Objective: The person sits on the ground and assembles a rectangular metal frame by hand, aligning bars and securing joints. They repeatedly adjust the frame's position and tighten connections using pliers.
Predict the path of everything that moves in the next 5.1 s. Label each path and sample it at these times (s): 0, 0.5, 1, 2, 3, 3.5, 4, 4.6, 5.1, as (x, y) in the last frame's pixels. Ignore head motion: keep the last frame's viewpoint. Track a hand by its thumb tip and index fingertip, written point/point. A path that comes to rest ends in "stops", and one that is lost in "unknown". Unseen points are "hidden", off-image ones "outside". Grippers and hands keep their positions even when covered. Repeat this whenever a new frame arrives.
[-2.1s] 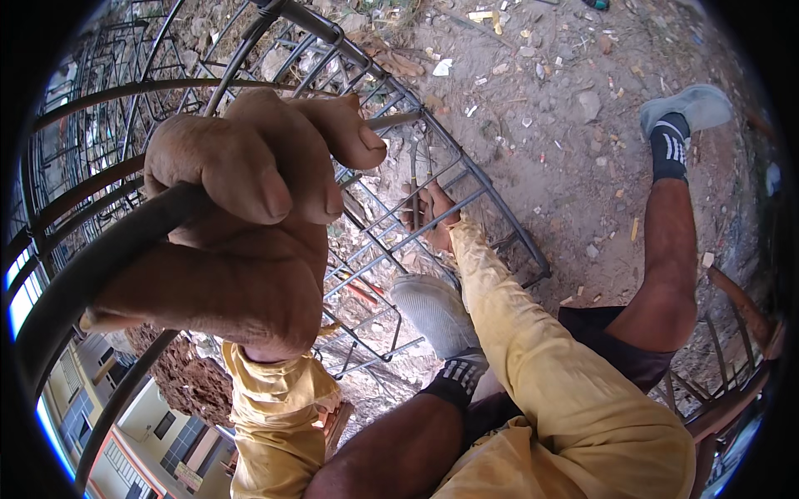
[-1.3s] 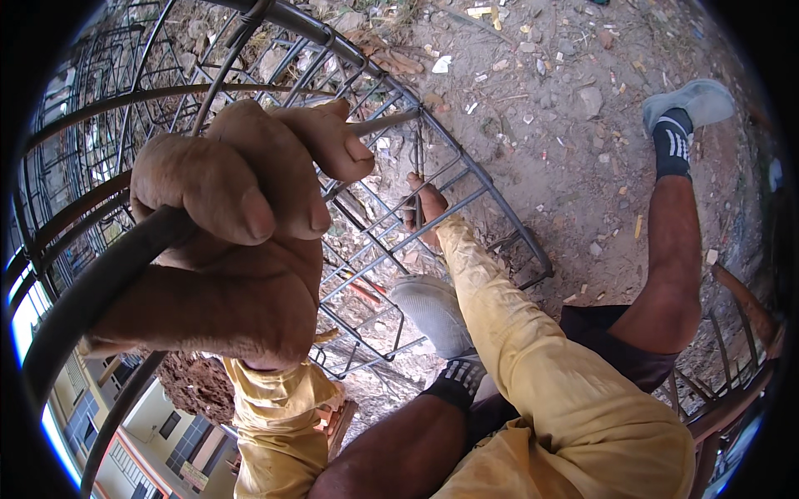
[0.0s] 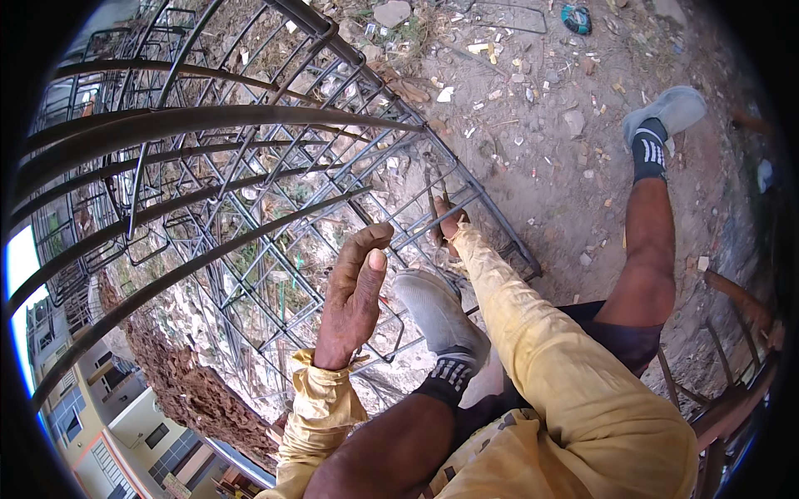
rebar cage frame with long protruding bars: (318, 200) (318, 200) (318, 200) (318, 200) (318, 200) (318, 200) (318, 200) (315, 228) (285, 279)
rusty metal pincer pliers: (434, 193) (500, 247) (445, 321) (605, 114) (590, 121) stops
left hand: (381, 253)/(386, 230) (330, 338)/(335, 301) outside (259, 466)/(273, 450) (500, 420)/(495, 398) (478, 357)/(443, 333) (403, 338)/(371, 336) (386, 328)/(378, 333) (353, 368)/(364, 364)
right hand: (434, 201)/(429, 210) (508, 296)/(514, 287) outside/(433, 495) (652, 281)/(651, 244) (513, 333)/(502, 309) (505, 170)/(503, 180) (494, 173)/(483, 183) (519, 167)/(514, 179) (512, 293)/(501, 290)

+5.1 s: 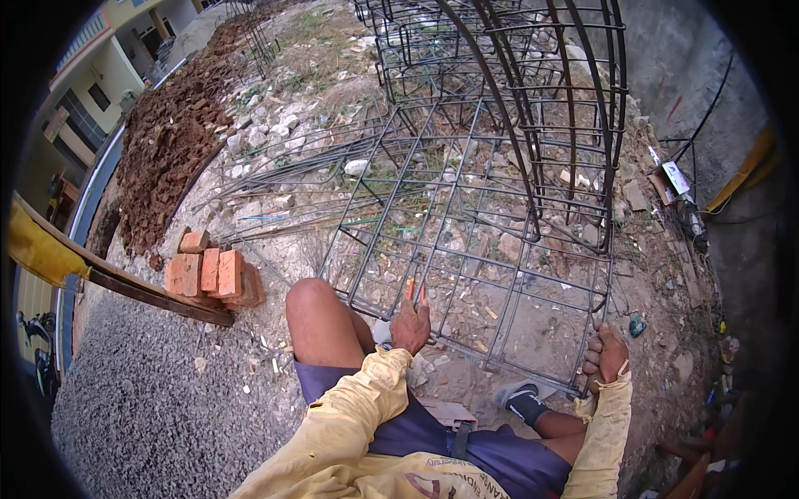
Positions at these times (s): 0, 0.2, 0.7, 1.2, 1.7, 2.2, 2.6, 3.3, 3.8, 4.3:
rebar cage frame with long protruding bars: (493, 231) (472, 211) (424, 157) (334, 113) (304, 109) (309, 98) (298, 122) (286, 118) stops
thin tie wire piece: hidden hidden hidden hidden hidden hidden (435, 178) (330, 215) (380, 196) (435, 186)
left hand: (426, 301)/(413, 310) (400, 289)/(388, 296) (336, 257)/(341, 270) (162, 259)/(175, 238) (187, 279)/(156, 262) (177, 268)/(170, 239) (148, 274)/(162, 241) (87, 334)/(94, 302) (412, 160)/(382, 132) (418, 195)/(416, 182)
right hand: (604, 325)/(597, 324) (593, 311)/(586, 306) (434, 228)/(426, 211) (187, 153)/(183, 160) (155, 165)/(154, 173) (150, 103)/(152, 110) (450, 176)/(439, 178) (343, 212)/(331, 214) (395, 195)/(385, 199) (455, 184)/(451, 190)

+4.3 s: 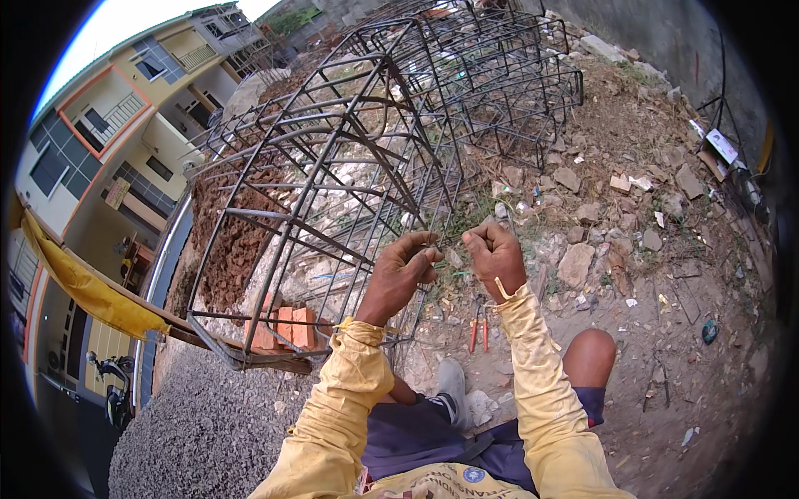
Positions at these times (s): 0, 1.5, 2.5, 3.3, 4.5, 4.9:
thin tie wire piece: (451, 240) (466, 237) (406, 164) (401, 146) (387, 165) (383, 158)
left hand: (434, 252)/(435, 239) (385, 151)/(371, 156) (387, 152)/(373, 158) (392, 145)/(392, 152) (355, 150)/(355, 148) (358, 140)/(374, 140)
right hand: (468, 235)/(468, 240) (476, 240)/(475, 243) (399, 169)/(410, 164) (408, 147)/(412, 143) (409, 163)/(400, 162) (390, 160)/(383, 157)

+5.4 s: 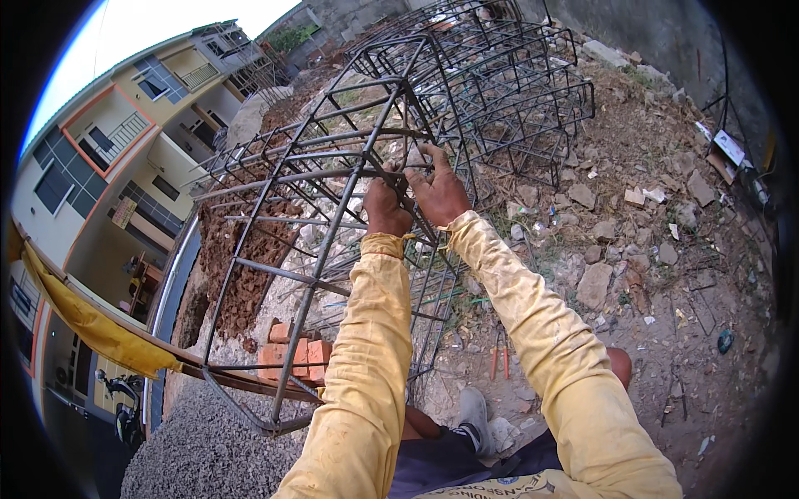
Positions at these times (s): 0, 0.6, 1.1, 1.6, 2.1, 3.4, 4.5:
thin tie wire piece: (402, 176) (400, 175) (409, 181) (407, 194) (421, 176) (410, 183) hidden
left hand: (387, 170)/(398, 170) (395, 167)/(399, 167) (392, 164)/(394, 175) (395, 165)/(396, 173) (406, 163)/(408, 165) (402, 166)/(404, 171) (330, 172)/(337, 173)
right hand: (408, 175)/(419, 158) (403, 165)/(413, 160) (413, 175)/(418, 186) (415, 203)/(417, 193) (424, 169)/(429, 169) (422, 170)/(420, 183) (647, 426)/(657, 425)

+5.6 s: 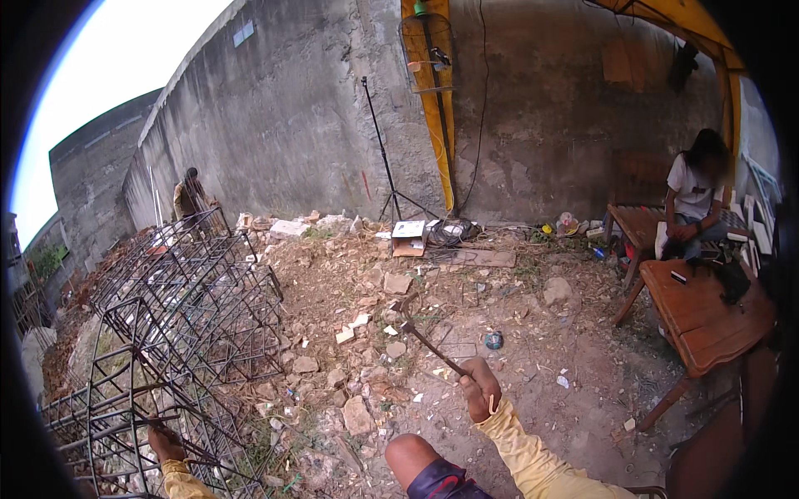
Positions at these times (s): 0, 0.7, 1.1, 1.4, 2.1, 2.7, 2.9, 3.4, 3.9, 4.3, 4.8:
rusty metal pincer pliers: (437, 352) (392, 376) (360, 367) (357, 381) (320, 448) (200, 426) (197, 424) (186, 417) (194, 416) (202, 424) (192, 419)
left hand: (146, 419)/(152, 423) (149, 402)/(156, 408) (149, 411)/(157, 417) (157, 415)/(163, 418) (158, 414)/(166, 414) (157, 415)/(166, 415) (158, 416)/(165, 414) (162, 416)/(168, 413) (160, 415)/(164, 414) (160, 413)/(165, 417) (159, 414)/(163, 420)
right hand: (461, 380)/(458, 375) (417, 437)/(412, 414) (392, 455)/(378, 439) (357, 457)/(358, 432) (310, 457)/(303, 438) (216, 443)/(202, 426) (211, 441)/(195, 428) (202, 423)/(191, 407) (203, 425)/(211, 412) (209, 446)/(220, 433) (200, 421)/(226, 421)

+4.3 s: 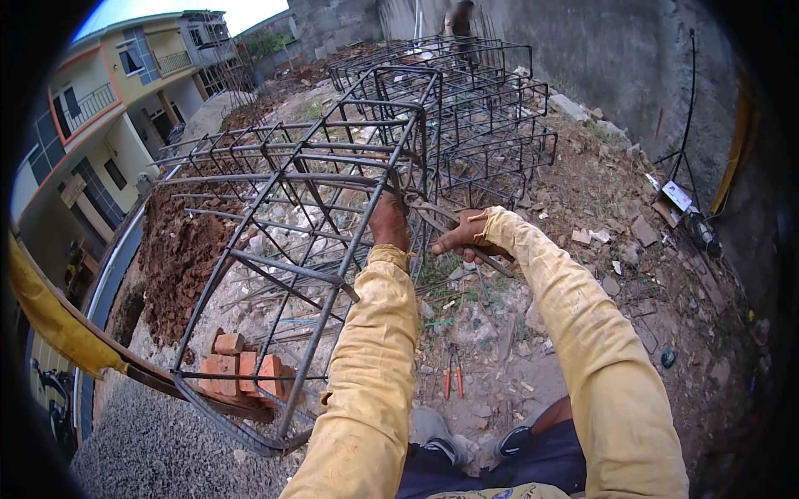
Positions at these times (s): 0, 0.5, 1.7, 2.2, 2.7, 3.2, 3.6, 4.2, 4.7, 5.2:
rusty metal pincer pliers: (449, 226) (443, 214) (447, 214) (440, 210) (453, 221) (442, 219) (450, 230) (467, 286) (492, 322) (483, 363)
left hand: (392, 187)/(396, 194) (389, 188)/(391, 197) (387, 191)/(391, 199) (384, 191)/(389, 199) (385, 191)/(391, 197) (380, 194)/(384, 201) (384, 189)/(389, 197) (377, 191)/(391, 204) (431, 256)/(431, 249) (439, 337)/(441, 348)
right hand: (438, 250)/(452, 244) (453, 222)/(470, 237) (464, 241)/(474, 209) (465, 223)/(481, 210) (455, 259)/(475, 264) (458, 246)/(475, 215) (461, 227)/(457, 259) (454, 265)/(443, 272) (490, 341)/(473, 334) (508, 387)/(491, 359)

